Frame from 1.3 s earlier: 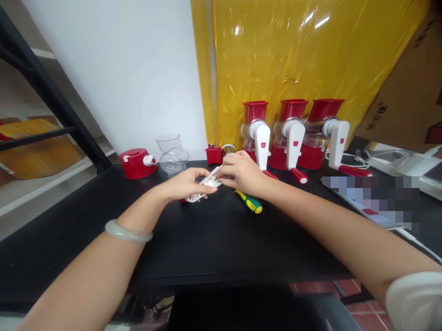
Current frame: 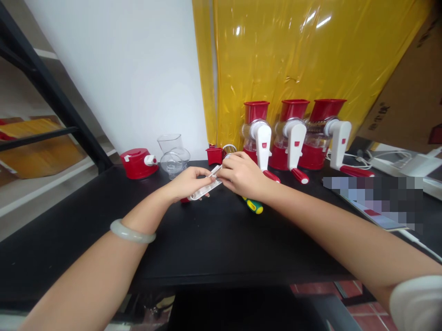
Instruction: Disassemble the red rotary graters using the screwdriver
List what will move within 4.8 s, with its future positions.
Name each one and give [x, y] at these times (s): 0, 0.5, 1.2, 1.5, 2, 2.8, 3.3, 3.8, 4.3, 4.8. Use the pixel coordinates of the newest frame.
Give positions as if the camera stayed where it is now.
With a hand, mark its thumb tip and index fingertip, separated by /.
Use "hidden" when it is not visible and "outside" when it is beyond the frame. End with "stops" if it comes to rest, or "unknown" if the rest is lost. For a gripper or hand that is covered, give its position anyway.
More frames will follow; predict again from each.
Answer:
white crank handle with red grip: [204, 190] [205, 190] [205, 190] [206, 190] [209, 185] [213, 185] [216, 185] [220, 189] [220, 192] [222, 188]
white crank cover plate: [213, 173] [213, 174] [212, 174] [212, 174] [210, 175] [213, 174] [215, 169] [216, 168] stops
left hand: [223, 180]/[216, 183] [221, 183]/[217, 183] [218, 184]/[216, 184] [218, 184]/[216, 184] [210, 184]/[210, 182] [214, 185]/[219, 181] [215, 186]/[222, 177] [219, 189]/[223, 174] [220, 192]/[227, 172] [217, 190]/[226, 171]
right hand: [219, 177]/[219, 178] [219, 177]/[220, 178] [217, 181]/[218, 177] [217, 180]/[219, 181] [232, 188]/[230, 190] [226, 176]/[222, 168] [226, 180]/[224, 172] [227, 186]/[219, 183] [229, 191]/[221, 189] [230, 165]/[230, 159]

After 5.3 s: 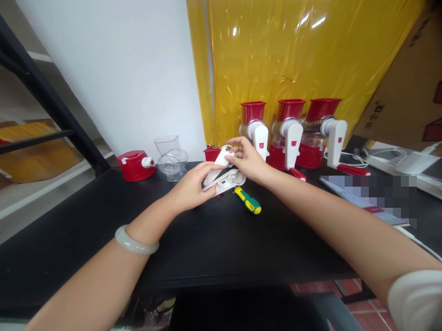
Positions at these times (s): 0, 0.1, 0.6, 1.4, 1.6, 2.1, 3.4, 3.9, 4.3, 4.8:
white crank handle with red grip: [220, 185] [220, 180] [207, 166] [212, 163] [211, 163] [212, 164] [214, 165] [179, 143] [128, 189] [136, 188]
white crank cover plate: [220, 163] [221, 157] [233, 138] [219, 171] [217, 171] [217, 172] [217, 173] [179, 154] [129, 191] [137, 189]
left hand: [215, 187]/[225, 169] [214, 184]/[221, 162] [203, 171]/[205, 158] [229, 186]/[211, 157] [226, 183]/[211, 157] [224, 182]/[212, 159] [224, 181]/[213, 159] [189, 168]/[188, 151] [136, 203]/[137, 201] [146, 197]/[141, 191]
right hand: [225, 157]/[223, 142] [225, 154]/[224, 135] [237, 126]/[240, 120] [217, 161]/[219, 162] [217, 162]/[217, 161] [218, 162]/[220, 162] [219, 161]/[220, 163] [223, 155]/[223, 146] [184, 142]/[184, 136] [145, 152]/[163, 129]

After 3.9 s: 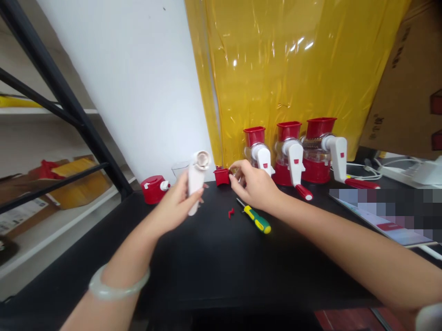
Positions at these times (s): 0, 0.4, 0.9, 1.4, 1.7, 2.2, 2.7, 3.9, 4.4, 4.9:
white crank handle with red grip: [196, 179] [154, 212] [159, 210] [152, 222] stops
white crank cover plate: [195, 186] [153, 214] [159, 211] [155, 221] stops
red grater base: [154, 189] [154, 189] [154, 189] [158, 187] [162, 186] [170, 186] [166, 186] stops
clear plastic grater housing: [180, 172] [180, 172] [180, 190] [183, 188] [185, 186] [186, 186] [185, 174] [197, 175] [200, 175] [205, 177]
green and yellow screwdriver: [253, 215] [253, 215] [253, 215] [253, 215] [253, 215] [253, 215] [253, 215] [249, 210] [255, 182] [254, 189]
left hand: [202, 192]/[200, 176] [157, 224]/[157, 222] [165, 218]/[160, 212] [163, 186]/[148, 178] [165, 189]/[153, 180] [172, 187]/[162, 179] [170, 177]/[158, 164] [192, 170]/[201, 170] [196, 177]/[204, 174] [198, 174]/[206, 175]
right hand: [231, 178]/[230, 170] [197, 168]/[197, 163] [164, 177]/[179, 155] [171, 179]/[183, 163] [174, 177]/[185, 162] [174, 178]/[186, 162] [174, 161]/[189, 149] [252, 217]/[250, 210] [259, 185]/[258, 182] [258, 188]/[258, 188]

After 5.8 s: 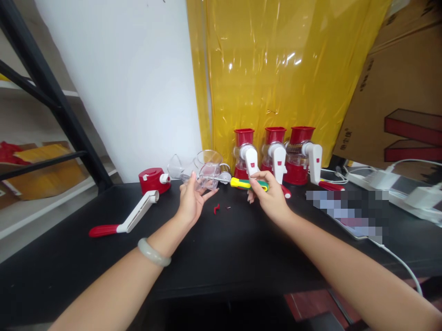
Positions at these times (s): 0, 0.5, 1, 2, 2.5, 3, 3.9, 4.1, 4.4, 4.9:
clear plastic grater housing: [198, 170] [206, 170] [213, 177] [217, 194] stops
green and yellow screwdriver: [242, 184] [255, 172] [259, 172] [257, 178] [254, 174] stops
left hand: [195, 171]/[200, 173] [199, 170]/[197, 172] [199, 171]/[194, 166] [203, 187]/[201, 194] [202, 189]/[202, 192] [204, 191]/[206, 191] [203, 191]/[207, 192] [203, 188]/[208, 192] stops
right hand: [249, 179]/[253, 179] [268, 162]/[270, 171] [270, 160]/[271, 170] [272, 161]/[271, 174] [268, 159]/[267, 169] [263, 157]/[264, 168] [267, 162]/[268, 169] stops

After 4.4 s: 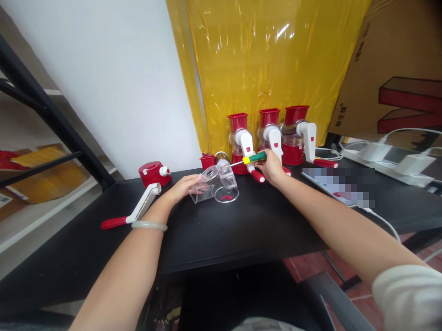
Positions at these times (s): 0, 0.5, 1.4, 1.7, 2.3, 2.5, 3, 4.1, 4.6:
left hand: [203, 176]/[207, 181] [202, 175]/[208, 180] [204, 175]/[208, 179] [204, 175]/[208, 179] [204, 175]/[208, 179] [202, 166]/[203, 162] [221, 180]/[213, 166] [221, 178]/[215, 177] [221, 179]/[216, 176]

